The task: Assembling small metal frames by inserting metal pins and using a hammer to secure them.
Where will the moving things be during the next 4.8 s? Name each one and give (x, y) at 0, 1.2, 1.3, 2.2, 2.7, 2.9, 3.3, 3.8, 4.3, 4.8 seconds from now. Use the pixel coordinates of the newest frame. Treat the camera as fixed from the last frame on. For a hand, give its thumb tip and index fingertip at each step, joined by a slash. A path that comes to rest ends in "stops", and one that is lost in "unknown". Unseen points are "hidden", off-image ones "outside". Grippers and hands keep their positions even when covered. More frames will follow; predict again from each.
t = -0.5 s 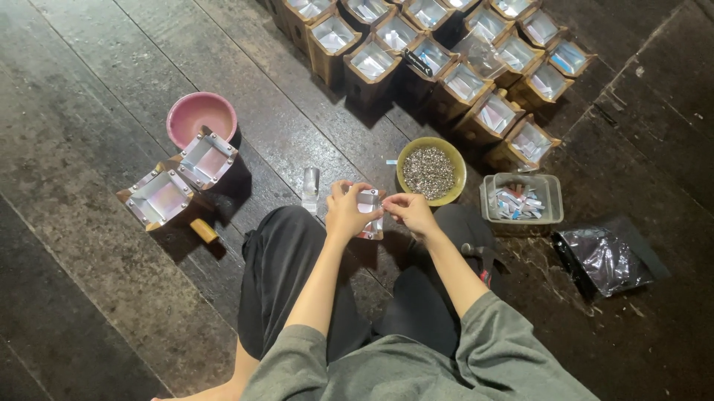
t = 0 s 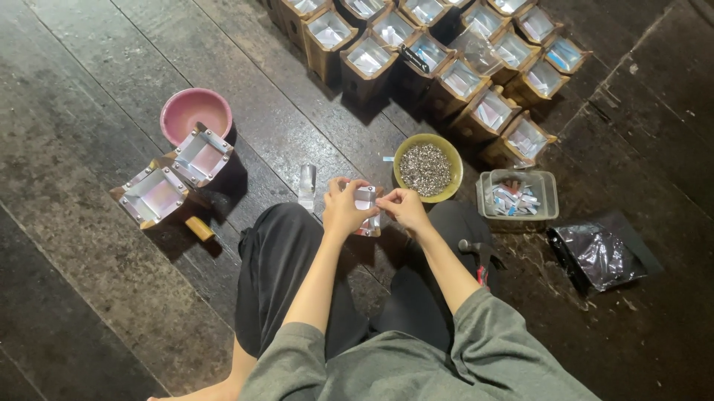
red-handled claw hammer: (482, 265) (414, 224) (400, 224) (472, 244) (475, 261) (475, 261) (475, 261) (475, 261) (471, 261) (409, 219)
left hand: (379, 212)/(365, 188) (377, 213)/(360, 186) (378, 213)/(361, 185) (344, 203)/(340, 180) (390, 205)/(396, 205) (419, 241)/(435, 226) (342, 224)/(350, 227) (343, 202)/(344, 200) stops
right hand: (377, 202)/(382, 200) (411, 249)/(419, 224) (399, 251)/(405, 224) (462, 269)/(465, 252) (489, 263)/(489, 257) (471, 244)/(466, 241) (371, 237)/(367, 219) (363, 246)/(368, 226) (452, 273)/(472, 261) (403, 253)/(410, 216)

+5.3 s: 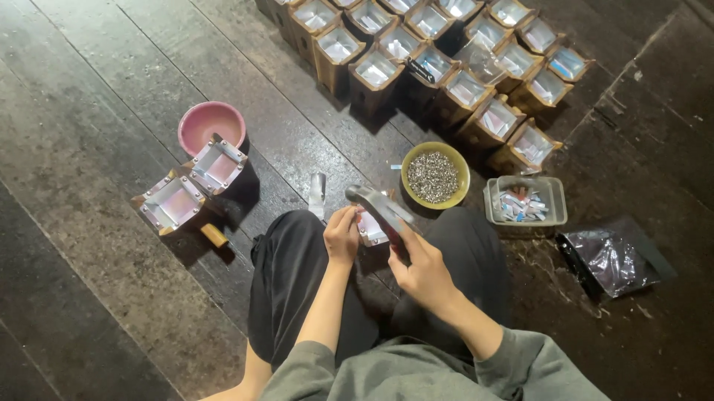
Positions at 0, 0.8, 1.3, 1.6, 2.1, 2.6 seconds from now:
red-handled claw hammer: (388, 227) (478, 278) (472, 281) stops
right hand: (393, 250)/(389, 221) (475, 302)/(479, 294) (424, 191)/(433, 185) (432, 189)/(434, 190) (430, 185)/(436, 182) (419, 179)/(416, 172)

